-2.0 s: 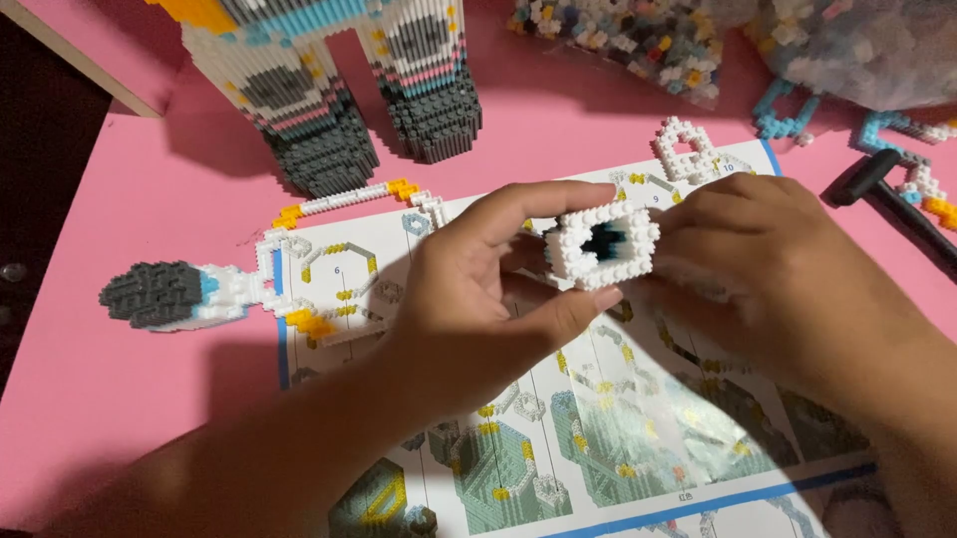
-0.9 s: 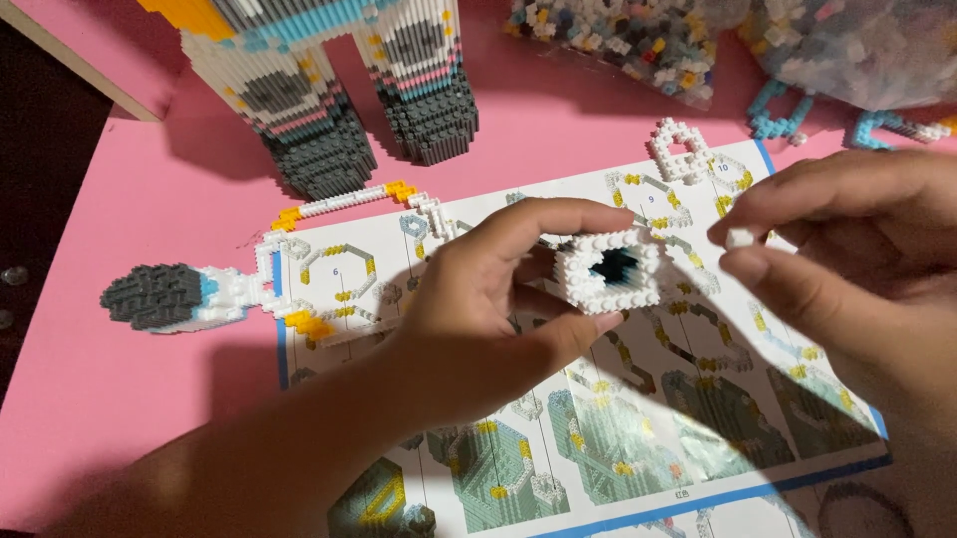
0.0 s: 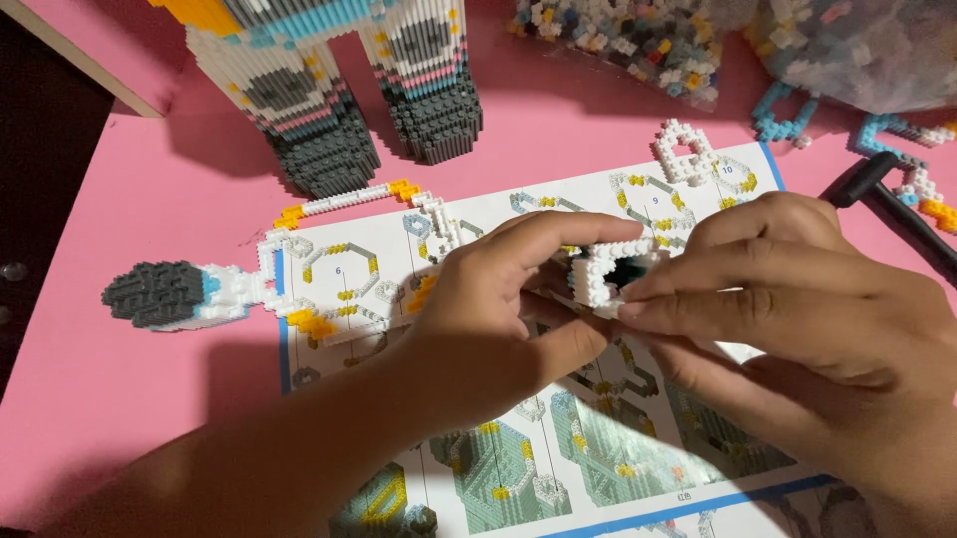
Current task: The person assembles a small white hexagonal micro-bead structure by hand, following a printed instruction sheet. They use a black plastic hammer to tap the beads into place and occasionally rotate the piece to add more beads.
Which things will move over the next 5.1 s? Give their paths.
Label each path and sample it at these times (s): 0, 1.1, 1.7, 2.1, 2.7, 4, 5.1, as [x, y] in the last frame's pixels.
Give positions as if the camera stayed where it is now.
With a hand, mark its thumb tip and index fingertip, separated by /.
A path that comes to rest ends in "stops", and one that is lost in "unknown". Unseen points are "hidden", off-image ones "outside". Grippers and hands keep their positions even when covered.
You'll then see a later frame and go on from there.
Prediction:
white hollow micro-bead structure: [610, 275] [614, 295] [623, 309] [624, 311] [621, 313] [626, 314] [617, 308]
left hand: [610, 333]/[641, 239] [595, 339]/[644, 247] [601, 347]/[640, 261] [603, 348]/[645, 263] [608, 348]/[627, 261] [643, 350]/[663, 286] [646, 363]/[620, 344]
right hand: [641, 345]/[619, 301] [650, 332]/[691, 310] [650, 340]/[687, 312] [651, 337]/[703, 322] [652, 341]/[707, 324] [639, 350]/[714, 325] [649, 325]/[652, 302]

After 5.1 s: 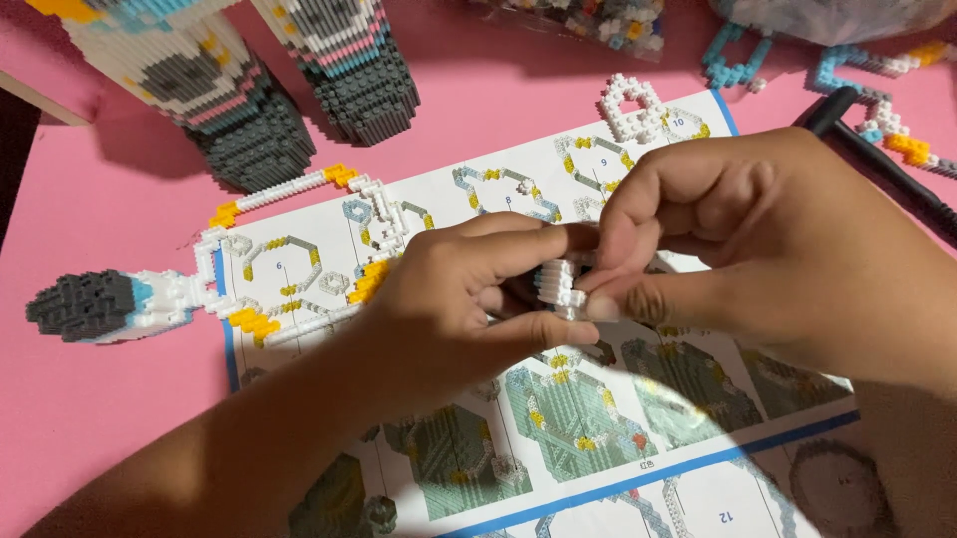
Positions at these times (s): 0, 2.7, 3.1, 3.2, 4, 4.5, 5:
white hollow micro-bead structure: [564, 285] [551, 263] [558, 273] stops
black plastic hammer: [879, 164] hidden [897, 112] [718, 191] [642, 214] [636, 219] [904, 136]
left hand: [592, 339]/[573, 322] [551, 305]/[538, 240] [558, 324]/[545, 263] stops

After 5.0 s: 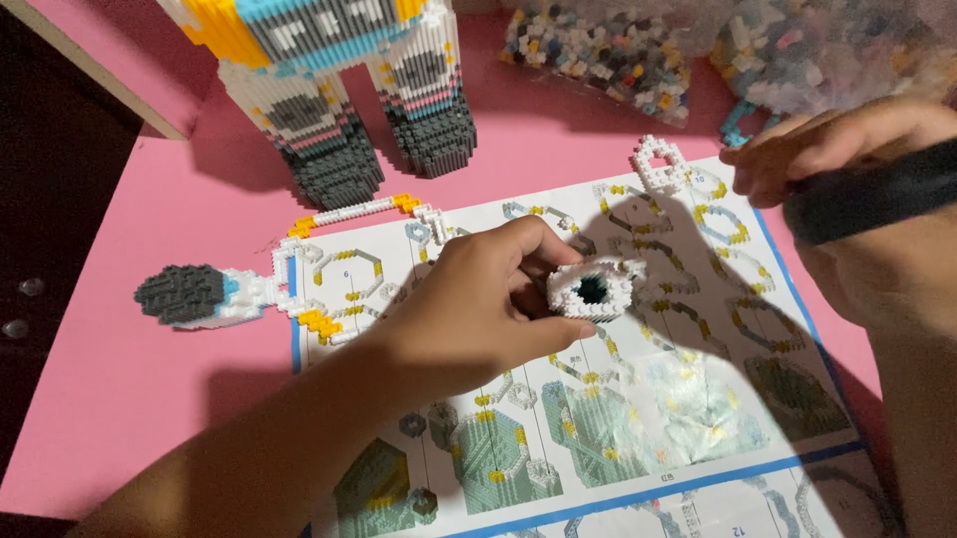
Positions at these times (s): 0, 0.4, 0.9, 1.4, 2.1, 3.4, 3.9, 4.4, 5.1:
white hollow micro-bead structure: [589, 290] [589, 292] [588, 293] [590, 292] [601, 299] [570, 252] [571, 258] [571, 262] [529, 220]
black plastic hammer: [875, 194] [870, 222] [652, 249] [834, 211] [681, 172] [726, 169] [774, 206] [840, 259] [840, 259]
left hand: [588, 333]/[576, 284] [590, 334]/[579, 281] [588, 334]/[576, 286] [588, 335]/[577, 284] [576, 337]/[591, 276] [573, 298]/[574, 222] [574, 303]/[575, 226] [578, 306]/[574, 231] [550, 266]/[531, 193]
right hand: [728, 229]/[726, 200] [744, 239]/[734, 205] [736, 242]/[729, 207] [783, 207]/[786, 187] [715, 187]/[725, 193] [784, 193]/[797, 188] unknown

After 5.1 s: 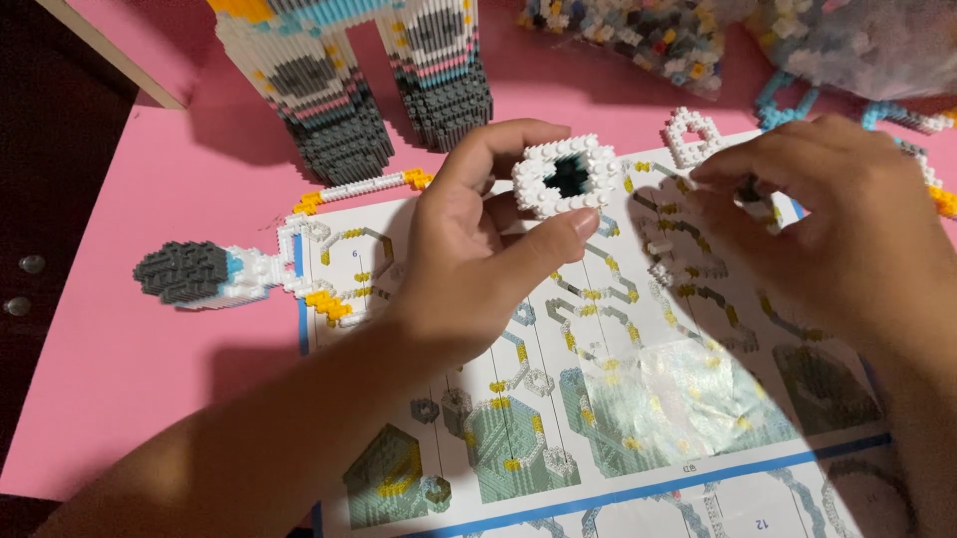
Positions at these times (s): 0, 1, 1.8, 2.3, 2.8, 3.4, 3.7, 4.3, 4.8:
white hollow micro-bead structure: [565, 178] [495, 152] [549, 242] [542, 236] [546, 239] [554, 241] [574, 266] [540, 226] [541, 221]
small white bead cluster: [662, 271] [662, 271] [643, 276] [626, 276] [615, 275] [615, 286] [625, 308] hidden hidden
left hand: [588, 226]/[566, 149] [506, 176]/[501, 132] [632, 289]/[577, 233] [615, 274]/[574, 222] [606, 267]/[573, 231] [609, 280]/[586, 240] [625, 302]/[605, 256] [604, 248]/[562, 216] [604, 247]/[560, 213]
right hand: [703, 193]/[700, 183] [690, 286]/[682, 254] [644, 310]/[660, 279] [642, 272]/[628, 288] [625, 261]/[606, 273] [622, 269]/[602, 271] [611, 260]/[598, 276] [614, 259]/[594, 268] [607, 250]/[599, 272]

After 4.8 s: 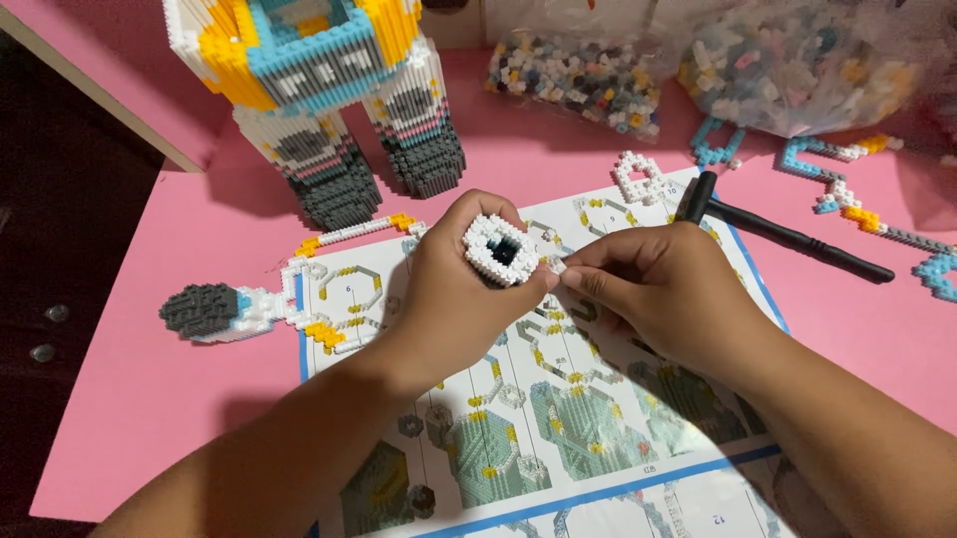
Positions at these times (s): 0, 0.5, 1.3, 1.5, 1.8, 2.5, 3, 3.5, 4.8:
white hollow micro-bead structure: [501, 250] [545, 284] [539, 297] [541, 300] [548, 302] [550, 315] [560, 351] [501, 261] [540, 342]
small white bead: [558, 269] [572, 262] [599, 250] [586, 268] [575, 275] [569, 291] hidden hidden [585, 328]
left hand: [557, 270]/[517, 242] [588, 314]/[568, 269] [597, 336]/[551, 270] [584, 332]/[557, 274] [578, 348]/[554, 267] [577, 363]/[581, 265] [571, 367]/[590, 298] [553, 290]/[495, 222] [539, 327]/[574, 325]
right hand: [565, 273]/[560, 293] [566, 256]/[570, 286] [610, 262]/[597, 260] [600, 279]/[586, 276] [587, 292]/[578, 277] [584, 314]/[575, 303] [579, 341]/[580, 345] [614, 241]/[608, 235] [591, 345]/[590, 309]

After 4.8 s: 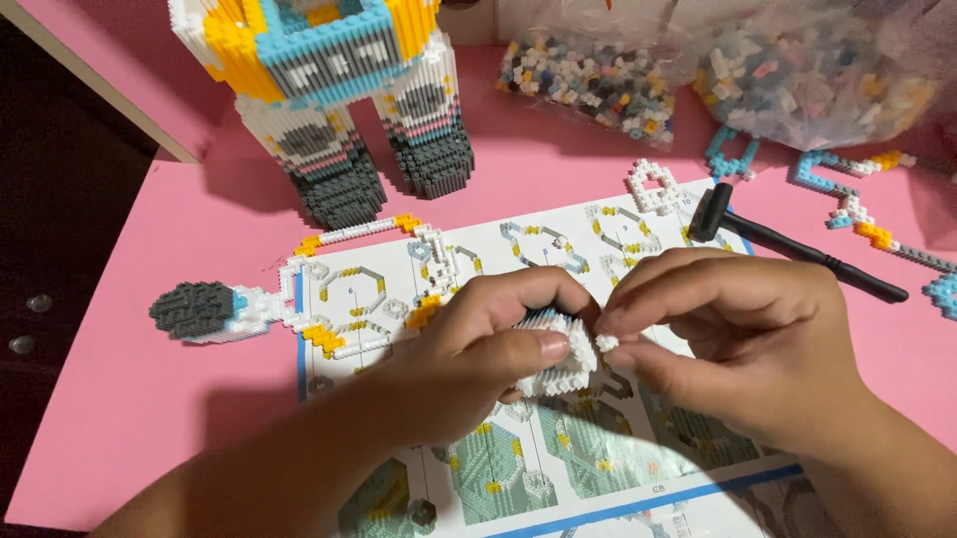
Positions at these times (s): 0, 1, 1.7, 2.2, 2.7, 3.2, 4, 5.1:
white hollow micro-bead structure: [556, 356] [559, 359] [557, 364] [530, 307] [528, 270] [582, 275] [569, 275] [597, 279]
small white bead: [606, 344] [595, 349] [586, 356] hidden hidden hidden hidden hidden
left hand: [558, 341]/[590, 338] [556, 331]/[571, 351] [566, 331]/[564, 374] [572, 289]/[567, 309] [518, 265]/[554, 265] [588, 327]/[567, 242] [589, 311]/[584, 246] [604, 336]/[593, 227]
right hand: [611, 361]/[611, 324] [612, 358]/[610, 352] [603, 374]/[628, 374] [658, 269]/[643, 246] [631, 255]/[615, 244] [600, 319]/[621, 259] [618, 289]/[605, 244] [617, 312]/[606, 241]

